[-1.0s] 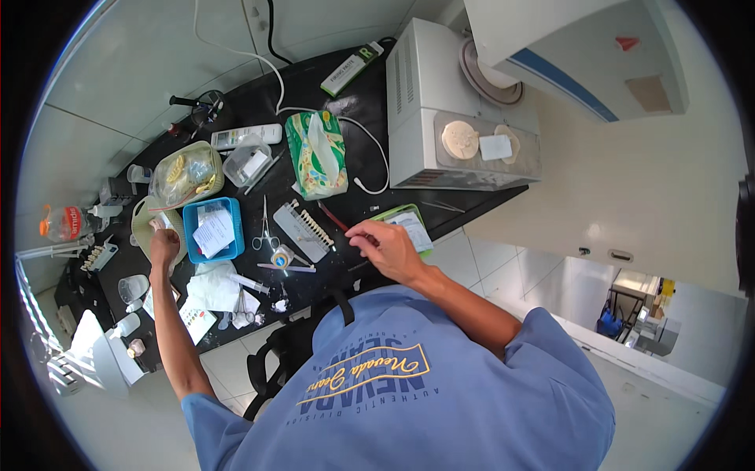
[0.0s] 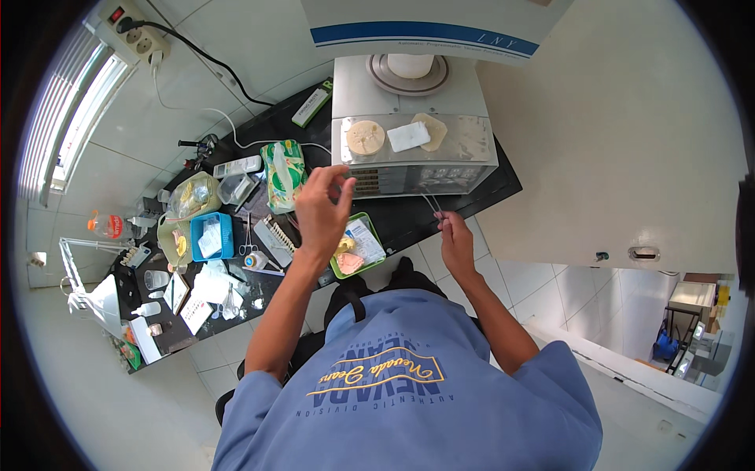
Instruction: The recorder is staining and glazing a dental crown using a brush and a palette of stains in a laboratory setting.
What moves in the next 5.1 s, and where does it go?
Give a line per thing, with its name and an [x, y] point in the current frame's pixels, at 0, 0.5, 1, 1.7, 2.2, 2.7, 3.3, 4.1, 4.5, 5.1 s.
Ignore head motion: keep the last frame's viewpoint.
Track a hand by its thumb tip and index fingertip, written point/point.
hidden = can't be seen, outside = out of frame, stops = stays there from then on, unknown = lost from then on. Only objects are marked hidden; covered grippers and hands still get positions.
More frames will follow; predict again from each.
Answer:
round beige firing tray: [366, 138] [366, 138] [367, 137] [370, 138] [372, 138] [375, 134] [409, 80] [423, 37] stops
long metal tweezers: [434, 208] [418, 203] [378, 197] [372, 193] [376, 192] [386, 189] [433, 129] [456, 72] [455, 69] [459, 75]
left hand: [350, 183]/[341, 168] [355, 159]/[337, 109] [357, 158]/[350, 98] unknown
right hand: [443, 223]/[439, 218] [417, 206]/[407, 200] [379, 203]/[375, 200] [374, 196]/[372, 193] [378, 194]/[375, 191] [390, 189]/[387, 188] [437, 130]/[433, 130] [455, 66]/[453, 67] [455, 65]/[453, 65] [459, 68]/[458, 71]

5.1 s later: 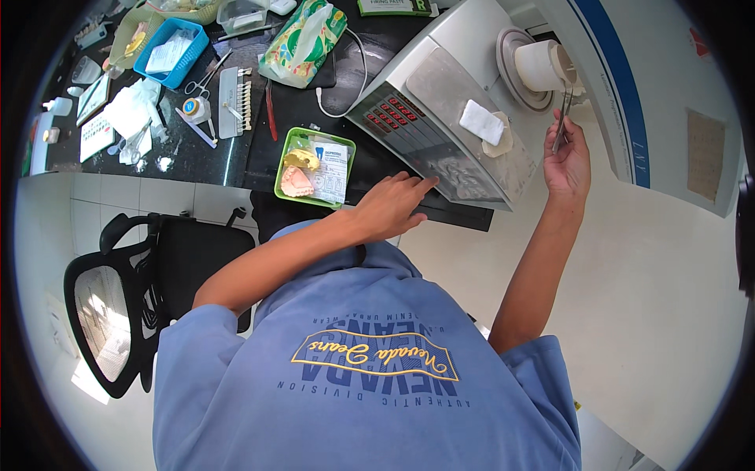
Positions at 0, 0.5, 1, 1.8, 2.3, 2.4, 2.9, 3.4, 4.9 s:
long metal tweezers: [562, 121] [535, 206] [494, 259] [367, 167] [377, 186] [377, 186] hidden hidden hidden
left hand: [419, 217]/[436, 175] [396, 207]/[427, 169] [399, 209]/[427, 163] [259, 181]/[265, 165] [133, 101]/[143, 102] [124, 86]/[139, 89] unknown
right hand: [568, 118]/[560, 116] [542, 207]/[535, 199] [498, 258]/[493, 250] [374, 179]/[377, 170] [388, 192]/[392, 181] [396, 206]/[400, 199] [355, 249]/[355, 247] [352, 261]/[350, 260] [308, 128]/[306, 128]

